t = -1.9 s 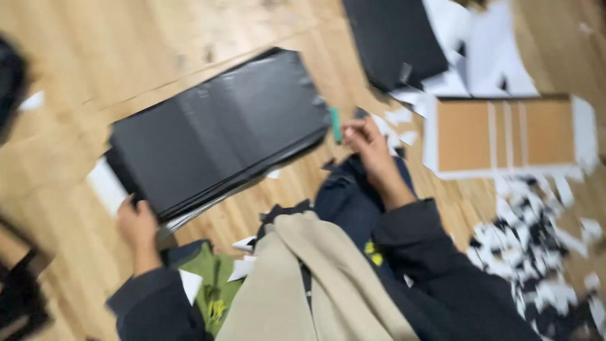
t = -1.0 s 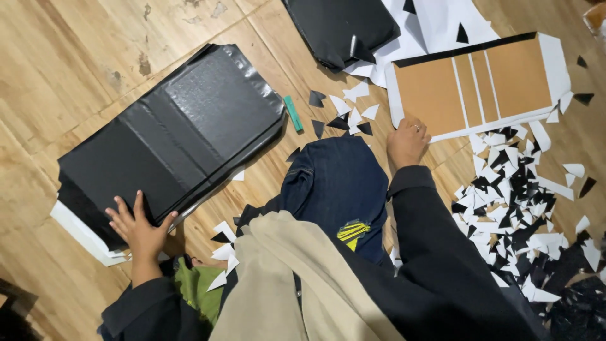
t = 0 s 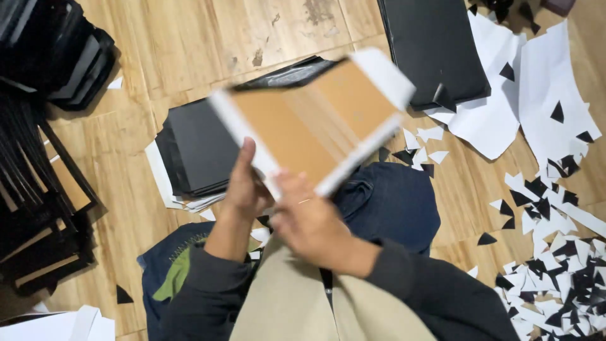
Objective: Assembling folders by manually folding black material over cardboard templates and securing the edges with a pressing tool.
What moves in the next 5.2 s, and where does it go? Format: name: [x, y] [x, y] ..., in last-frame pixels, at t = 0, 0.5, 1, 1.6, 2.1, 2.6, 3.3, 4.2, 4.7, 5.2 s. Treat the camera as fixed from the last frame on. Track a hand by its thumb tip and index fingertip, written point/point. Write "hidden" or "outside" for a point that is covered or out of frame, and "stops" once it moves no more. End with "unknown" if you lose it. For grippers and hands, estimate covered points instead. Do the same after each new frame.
bundle of brown cardboard templates with white edges: [317, 123] [271, 122] [244, 140] stops
handful of black and white paper scraps: hidden [277, 217] [277, 217] [263, 194] [269, 205] [276, 205] [271, 206] [276, 198] [280, 192] [256, 197]
left hand: [257, 145]/[262, 139] [224, 166]/[208, 162] [208, 184]/[210, 173] [241, 197]/[240, 193] [216, 213]/[208, 213] [164, 236]/[152, 241] [128, 243]/[112, 229] outside [245, 207]/[245, 199] [200, 189]/[192, 185]
right hand: [278, 217]/[283, 201] [334, 152]/[331, 146] [359, 142]/[370, 137] [272, 200]/[284, 186] [287, 203]/[272, 197] [293, 195]/[288, 196] [285, 205]/[279, 188] [294, 193]/[287, 188] [297, 189]/[295, 185] [277, 196]/[264, 190]

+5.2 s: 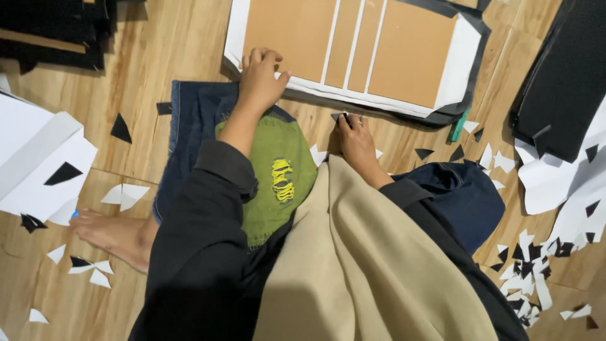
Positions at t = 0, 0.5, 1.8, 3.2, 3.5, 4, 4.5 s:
handful of black and white paper scraps: [341, 119] [315, 111] [347, 121] [370, 136] [364, 133] [353, 141] [384, 123]
left hand: [288, 71]/[279, 60] [288, 66]/[277, 62] [285, 65]/[277, 61] [282, 65]/[277, 64] [299, 107]/[298, 100] [297, 122]/[297, 121] [365, 130]/[378, 119]
right hand: [350, 131]/[342, 116] [321, 118]/[317, 110] [356, 125]/[350, 113] [375, 150]/[383, 117] [360, 154]/[366, 114] [365, 141]/[356, 134] [374, 122]/[384, 116]

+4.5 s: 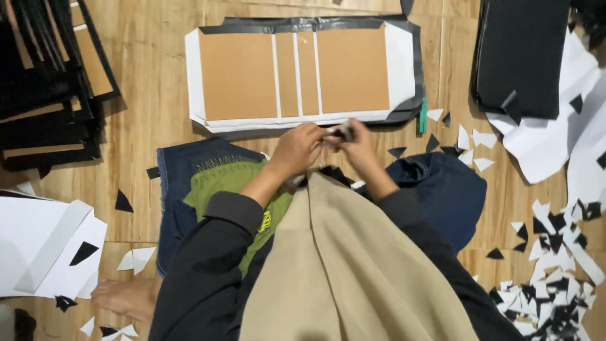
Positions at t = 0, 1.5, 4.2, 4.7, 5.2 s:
stack of black folder covers: [350, 23] [350, 23] [313, 67] [337, 56] [340, 58]
bundle of brown cardboard templates with white edges: [298, 76] [307, 98] outside outside outside
left hand: [321, 145]/[328, 132] [291, 26]/[286, 16] outside [343, 100]/[349, 98] [341, 116]/[348, 90]
right hand: [332, 135]/[340, 128] [373, 92]/[381, 85] [400, 100]/[412, 96] [423, 83]/[414, 89] [412, 87]/[425, 94]

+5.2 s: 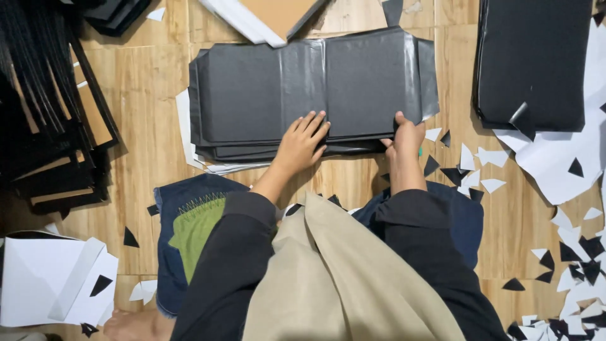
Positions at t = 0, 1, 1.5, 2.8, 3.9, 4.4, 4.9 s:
stack of black folder covers: [312, 95] [300, 105] [288, 104] [289, 111] [514, 16] [432, 26] [314, 116]
left hand: [324, 148]/[328, 123] [199, 126]/[180, 139] [201, 121]/[184, 134] [188, 127]/[197, 134] [464, 79]/outside [345, 1]/outside [214, 121]/[210, 129]
right hand: [400, 111]/[418, 115] [385, 92]/[406, 98] [366, 103]/[373, 110] [366, 123]/[378, 112] [468, 112]/[467, 75] [465, 108]/[464, 95] [405, 122]/[404, 112]

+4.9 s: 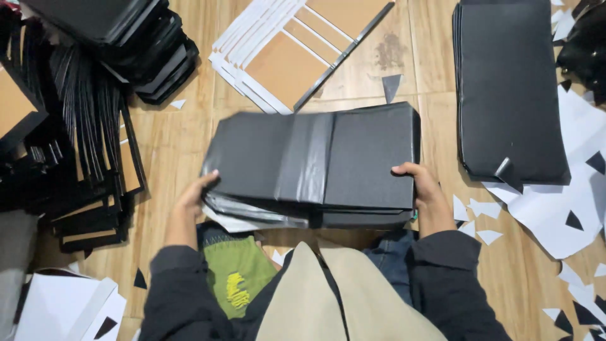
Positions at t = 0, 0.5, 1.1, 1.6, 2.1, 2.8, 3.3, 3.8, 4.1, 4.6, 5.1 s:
stack of black folder covers: [311, 166] [314, 167] [319, 150] [339, 123] outside outside outside outside outside hidden hidden
bundle of brown cardboard templates with white edges: [298, 45] [298, 45] [298, 45] [298, 45] [298, 45] [298, 45] [298, 45] [298, 45] [298, 45] [298, 45] [271, 40]
left hand: [225, 169]/[222, 176] [240, 193]/[237, 190] [252, 189]/[252, 186] [266, 168]/[261, 157] outside outside outside unknown
right hand: [392, 172]/[394, 163] [441, 148]/[412, 146] [445, 167]/[421, 171] [403, 135]/[416, 131] [513, 30]/[524, 10] [461, 77]/[482, 57] [448, 90]/[469, 75] [344, 174]/[348, 152] [342, 185]/[359, 160] [341, 182]/[354, 161] [339, 176]/[352, 157]

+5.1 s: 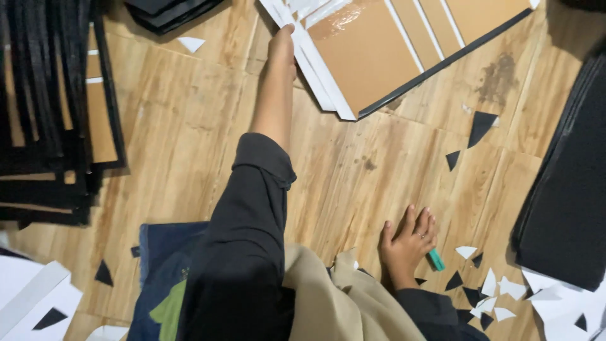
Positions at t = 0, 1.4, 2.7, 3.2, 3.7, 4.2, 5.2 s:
bundle of brown cardboard templates with white edges: [402, 43] [376, 143] [364, 138] [349, 187] [332, 191] [332, 184] [335, 180]
left hand: [291, 27]/[293, 35] [301, 131]/[290, 99] [325, 217]/[350, 214] [263, 229]/[293, 227] [239, 225]/[271, 215] [251, 220]/[275, 212] [256, 214]/[277, 207]
right hand: [389, 223]/[413, 207] [395, 236]/[409, 219] [398, 251]/[406, 229] [405, 294]/[391, 283] [397, 299]/[375, 289] [317, 291]/[317, 283] [348, 269]/[357, 267]

